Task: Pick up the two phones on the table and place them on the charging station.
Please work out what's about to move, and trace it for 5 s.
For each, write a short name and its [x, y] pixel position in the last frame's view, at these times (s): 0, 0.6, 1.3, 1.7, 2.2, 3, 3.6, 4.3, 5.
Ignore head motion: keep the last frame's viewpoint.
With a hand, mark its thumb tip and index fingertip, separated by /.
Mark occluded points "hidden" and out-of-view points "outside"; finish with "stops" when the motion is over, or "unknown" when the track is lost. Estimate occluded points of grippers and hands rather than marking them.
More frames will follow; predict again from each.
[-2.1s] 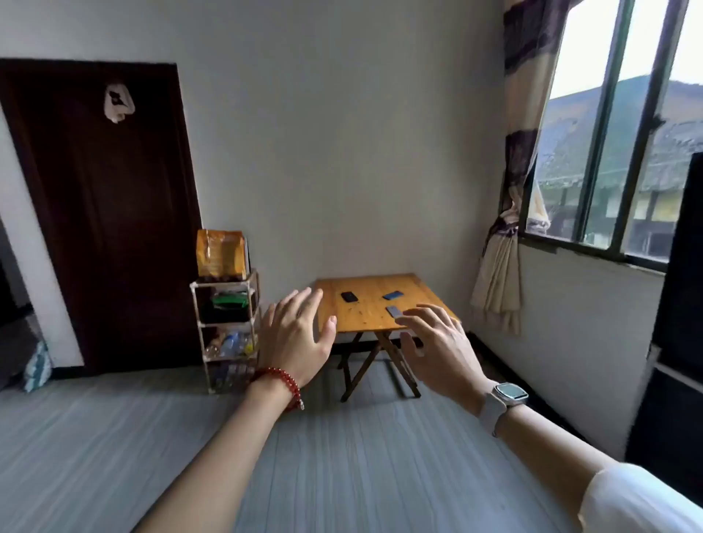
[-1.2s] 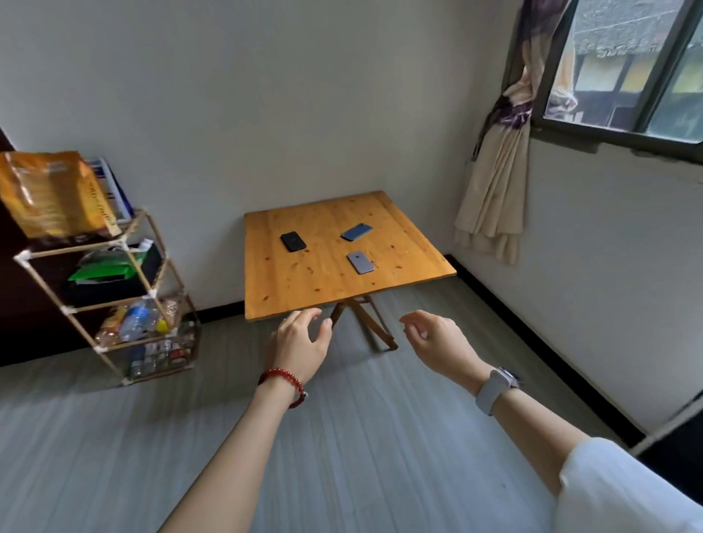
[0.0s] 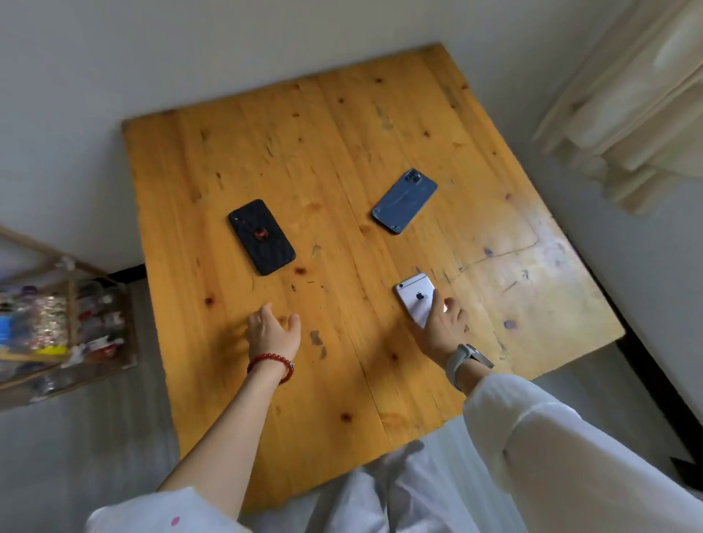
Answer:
black phone with spider case: [261, 236] [261, 231] [357, 307] [579, 468] outside hidden hidden hidden hidden
silver iPhone: [418, 299] [419, 296] [435, 362] outside outside hidden hidden hidden hidden
left hand: [293, 313]/[268, 303] [291, 242]/[240, 256] [355, 316]/[345, 310] [567, 466]/[555, 442] outside unknown
right hand: [407, 321]/[434, 296] [411, 322]/[436, 291] [438, 359]/[450, 341] outside outside unknown

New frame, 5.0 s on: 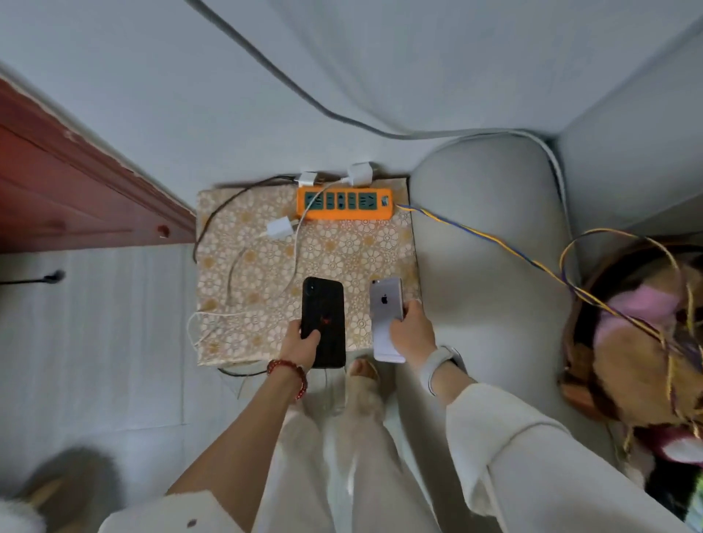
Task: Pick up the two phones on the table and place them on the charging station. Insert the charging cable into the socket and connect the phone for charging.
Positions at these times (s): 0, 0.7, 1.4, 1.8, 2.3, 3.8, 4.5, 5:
black phone with spider case: [324, 321] [343, 300] stops
silver iPhone: [388, 319] [379, 300] stops
white charger with cable: [360, 174] [360, 174] [361, 176] [360, 189] [369, 192] [361, 193] [359, 195] [348, 194]
left hand: [316, 330]/[311, 325] [323, 278]/[310, 266] [301, 252]/[308, 248] [293, 240]/[295, 236] [282, 211]/[284, 213] [261, 206]/[264, 211] [255, 313]/[261, 311] [281, 346]/[275, 321]
right hand: [399, 322]/[397, 312] [388, 269]/[388, 261] [347, 218]/[339, 184] [375, 184]/[371, 183] [384, 171]/[384, 182] [368, 188]/[364, 185] [324, 295]/[329, 281] [262, 266]/[255, 266]

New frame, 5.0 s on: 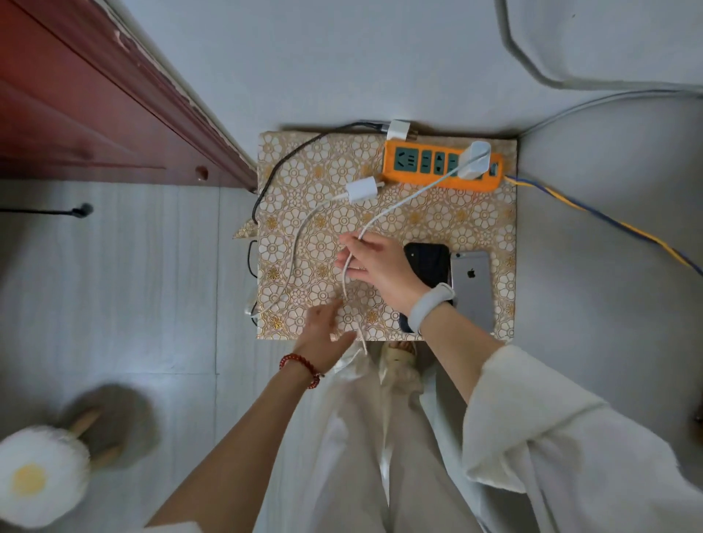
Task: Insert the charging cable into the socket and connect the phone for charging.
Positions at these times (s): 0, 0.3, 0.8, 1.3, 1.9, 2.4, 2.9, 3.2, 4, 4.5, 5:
white charger with cable: [475, 159] [475, 157] [483, 163] [538, 211] [511, 190] [509, 199] [517, 198] [508, 181] [509, 176] [523, 182] [475, 159]
left hand: [353, 331]/[343, 300] [355, 328]/[359, 336] [312, 287]/[324, 274] [442, 400]/[413, 348] [288, 376]/[308, 371] [408, 444]/[410, 426] [422, 434]/[420, 385] [387, 426]/[402, 422] [422, 383]/[425, 380] [504, 401]/[515, 415] [460, 325]/[472, 318]
right hand: [346, 239]/[336, 238] [381, 229]/[369, 224] [395, 346]/[385, 357] [490, 355]/[486, 361] [470, 414]/[468, 424] [437, 421]/[429, 420] [471, 433]/[489, 454] [578, 371]/[569, 372] [538, 365]/[533, 370] [542, 355]/[508, 355] [511, 302]/[499, 310]

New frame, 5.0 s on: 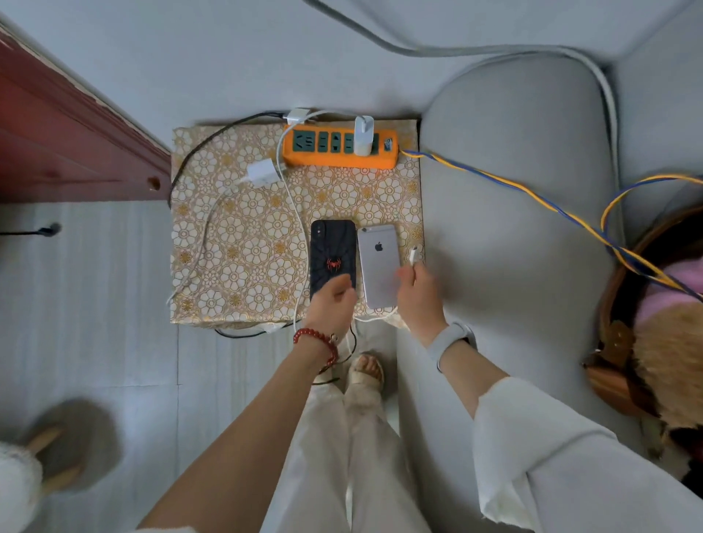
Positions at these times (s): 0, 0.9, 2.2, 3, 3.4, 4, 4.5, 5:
silver iPhone: [380, 265] [363, 248] [377, 255] [406, 266] [398, 258] stops
white charger with cable: [364, 134] [363, 135] [363, 135] [364, 135] [364, 135] [355, 127] [374, 144] [359, 130]
left hand: [353, 290]/[366, 283] [350, 254]/[354, 250] [363, 262]/[363, 252] [399, 280]/[388, 266] [290, 233]/[279, 217] [284, 161]/[289, 163] [248, 209]/[238, 177] [236, 184]/[244, 190]
right hand: [407, 267]/[397, 275] [405, 303]/[388, 310] [394, 304]/[380, 321] [456, 300]/[450, 295] [391, 280]/[386, 267] [273, 247]/[275, 232] [407, 254]/[413, 266] [326, 184]/[323, 167]

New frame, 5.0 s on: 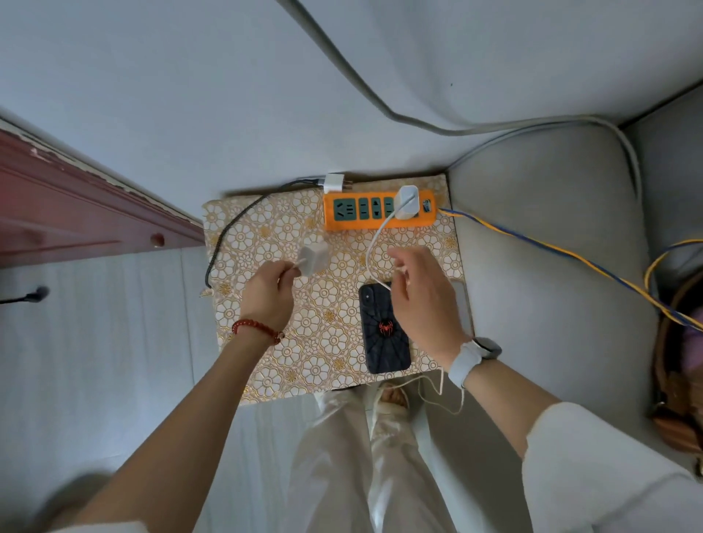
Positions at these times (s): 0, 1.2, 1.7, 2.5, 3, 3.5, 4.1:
white charger with cable: [313, 258] [370, 197] [386, 197] [376, 202] [377, 203] [378, 202] [378, 236]
left hand: [290, 267]/[295, 270] [269, 205]/[281, 209] [292, 200]/[300, 207] [281, 193]/[290, 200] [289, 208]/[296, 216] [255, 352]/[260, 347] [214, 369]/[228, 372]
right hand: [396, 270]/[390, 252] [370, 211]/[371, 187] [395, 207]/[386, 184] [379, 209]/[374, 186] [380, 202]/[379, 189] [356, 313]/[350, 288] [284, 464]/[276, 467]

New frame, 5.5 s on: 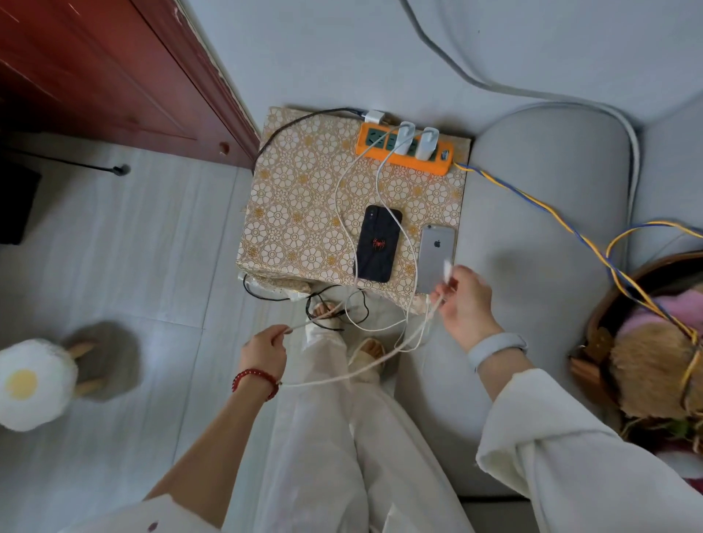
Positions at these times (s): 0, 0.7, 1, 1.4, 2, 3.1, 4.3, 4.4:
black phone with spider case: [378, 243] [378, 243] [378, 243] [377, 243] [373, 257] [353, 244] [361, 242] [361, 242]
left hand: [274, 336]/[290, 329] [371, 251]/[383, 229] [348, 262]/[356, 253] [354, 250]/[358, 241] [361, 258]/[363, 259] [341, 253]/[342, 252] [351, 251]/[348, 247] [351, 251]/[348, 247]
right hand: [449, 275]/[447, 271] [401, 266]/[395, 263] [403, 270]/[393, 273] [399, 259]/[395, 256] [399, 263]/[385, 265] [367, 281]/[356, 301] [374, 286]/[365, 286] [373, 286]/[364, 286]

